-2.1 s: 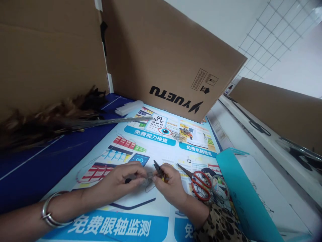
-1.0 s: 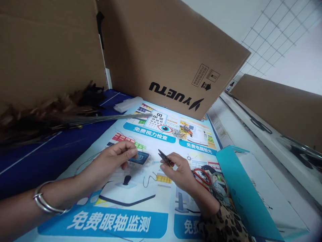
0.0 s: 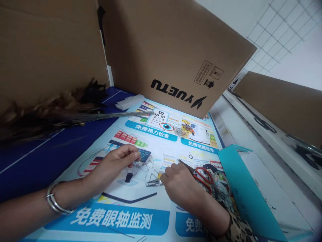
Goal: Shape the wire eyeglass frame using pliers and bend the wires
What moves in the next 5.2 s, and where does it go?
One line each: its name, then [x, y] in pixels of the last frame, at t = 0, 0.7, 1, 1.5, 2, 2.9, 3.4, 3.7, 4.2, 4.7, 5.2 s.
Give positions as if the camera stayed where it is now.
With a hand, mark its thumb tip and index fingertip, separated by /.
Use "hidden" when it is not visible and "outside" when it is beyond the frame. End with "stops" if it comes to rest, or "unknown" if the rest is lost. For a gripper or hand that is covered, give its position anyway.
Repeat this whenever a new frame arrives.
yellow-handled needle-nose pliers: [158, 182] [159, 178] [161, 176] [155, 176] [157, 174] [160, 166] [160, 165] [165, 168] [160, 172] [172, 161] [172, 159]
bent silver wire frame: [146, 165] [146, 162] [146, 163] [146, 164] [146, 164] [146, 166] [146, 165] [147, 164] [148, 166] [154, 164] [155, 170]
left hand: [141, 152]/[138, 157] [141, 152]/[138, 157] [141, 153]/[139, 157] [141, 152]/[139, 157] [142, 153]/[139, 158] [143, 162]/[145, 164] [140, 164]/[143, 166] [137, 161]/[142, 163] [138, 166]/[145, 167] [140, 162]/[142, 163] [137, 175]/[144, 177]
right hand: [167, 183]/[166, 184] [167, 177]/[168, 180] [166, 178]/[168, 179] [164, 180]/[163, 180] [165, 175]/[165, 179] [168, 166]/[166, 166] [167, 168]/[165, 167] [162, 172]/[169, 181] [156, 177]/[165, 184] [166, 162]/[166, 169] [166, 163]/[166, 167]

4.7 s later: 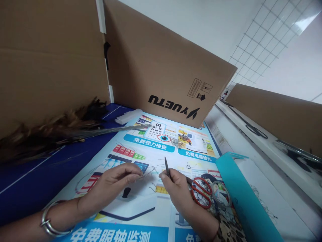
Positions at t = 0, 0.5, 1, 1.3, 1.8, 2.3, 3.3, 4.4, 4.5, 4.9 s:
yellow-handled needle-nose pliers: [168, 171] [168, 170] [164, 174] [165, 174] [167, 175] [167, 174] [165, 174] [164, 178] [164, 179] [168, 174]
bent silver wire frame: [150, 176] [152, 182] [150, 184] [150, 186] [151, 183] [151, 183] [153, 185] [147, 187] [147, 187] [146, 182]
left hand: [137, 175]/[139, 176] [134, 188]/[141, 189] [133, 201]/[144, 203] [135, 201]/[147, 204] [140, 192]/[144, 196] [140, 188]/[142, 192] [146, 187]/[152, 190] [136, 194]/[142, 193] unknown
right hand: [162, 174]/[163, 181] [162, 174]/[162, 179] [159, 178]/[161, 185] [159, 180]/[161, 186] [160, 179]/[161, 183] [160, 178]/[162, 184] [159, 178]/[160, 184] [161, 183]/[169, 191] [161, 182]/[168, 191] [165, 177]/[166, 182]

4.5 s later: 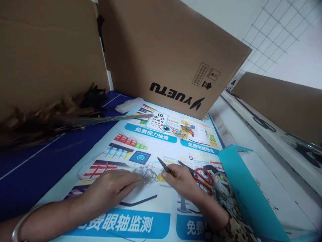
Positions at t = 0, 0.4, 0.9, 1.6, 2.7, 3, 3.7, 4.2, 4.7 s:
right hand: [164, 172]/[171, 181] [168, 167]/[169, 172] [168, 172]/[170, 172] [170, 169]/[170, 169] [170, 169]/[167, 168] [169, 170]/[166, 168] [167, 173]/[164, 171] stops

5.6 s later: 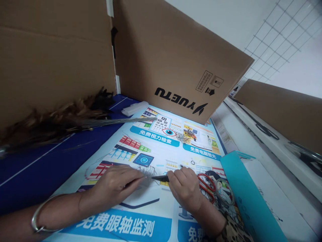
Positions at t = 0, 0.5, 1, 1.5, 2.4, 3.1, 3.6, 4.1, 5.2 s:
bent silver wire frame: [149, 177] [150, 180] [149, 186] [148, 188] [148, 190] [148, 190] [150, 189] [148, 184] [148, 186]
left hand: [141, 178]/[143, 179] [142, 176]/[146, 179] [145, 176]/[150, 175] [145, 176]/[148, 180] [145, 177]/[145, 184] [144, 177]/[146, 182] [143, 179]/[147, 182] [144, 172]/[145, 177] [145, 173]/[147, 179]
right hand: [171, 176]/[168, 173] [171, 176]/[168, 174] [171, 176]/[168, 174] [167, 176]/[165, 176] [156, 183]/[157, 179] [156, 179]/[156, 184] [155, 177]/[155, 178] [164, 178]/[160, 170] [165, 180]/[164, 178]

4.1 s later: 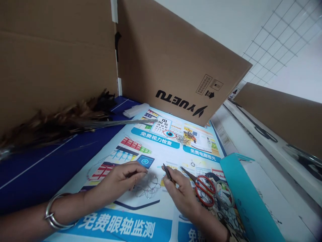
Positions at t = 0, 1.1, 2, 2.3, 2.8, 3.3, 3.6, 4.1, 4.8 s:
yellow-handled needle-nose pliers: [168, 174] [161, 180] [159, 182] [161, 181] [160, 182] [162, 181] [160, 180] [162, 181] [159, 183]
bent silver wire frame: [149, 186] [149, 187] [147, 191] [148, 189] [148, 191] [148, 190] [148, 190] [147, 190] [145, 193]
left hand: [145, 174]/[146, 178] [147, 174]/[148, 181] [149, 178]/[145, 187] [149, 177]/[145, 185] [150, 178]/[145, 188] [149, 176]/[147, 184] [148, 174]/[146, 182] [149, 175]/[143, 183] [149, 179]/[142, 188]
right hand: [165, 180]/[161, 172] [166, 181]/[164, 179] [165, 180]/[164, 177] [165, 181]/[163, 179] [165, 181]/[165, 179] [163, 183]/[165, 185] [162, 185]/[163, 190] [164, 184]/[164, 183] [163, 184]/[162, 183]

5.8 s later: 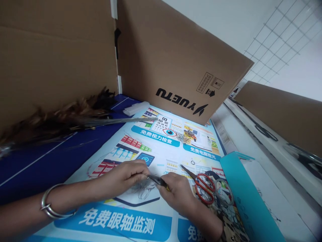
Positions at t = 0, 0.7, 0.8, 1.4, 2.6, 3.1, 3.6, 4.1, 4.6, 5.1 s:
yellow-handled needle-nose pliers: [159, 181] [159, 182] [159, 182] [158, 185] [164, 177] [166, 180] [164, 178] stops
bent silver wire frame: [145, 188] [144, 189] [144, 189] [139, 194] [145, 187] [146, 182] [150, 184] [151, 188] [151, 191] [152, 191]
left hand: [147, 174]/[144, 182] [148, 176]/[141, 185] [148, 177]/[140, 186] [147, 181]/[138, 189] [147, 172]/[143, 178] [147, 168]/[143, 174] [149, 170]/[143, 178] [149, 171]/[144, 180] [151, 176]/[146, 185] [152, 178]/[149, 184]
right hand: [160, 186]/[163, 190] [160, 186]/[162, 189] [160, 185]/[162, 188] [161, 187]/[162, 188] [162, 180]/[163, 180] [163, 182]/[162, 179] [160, 183]/[164, 187] [160, 185]/[162, 188] [157, 185]/[159, 190] [157, 184]/[158, 188]

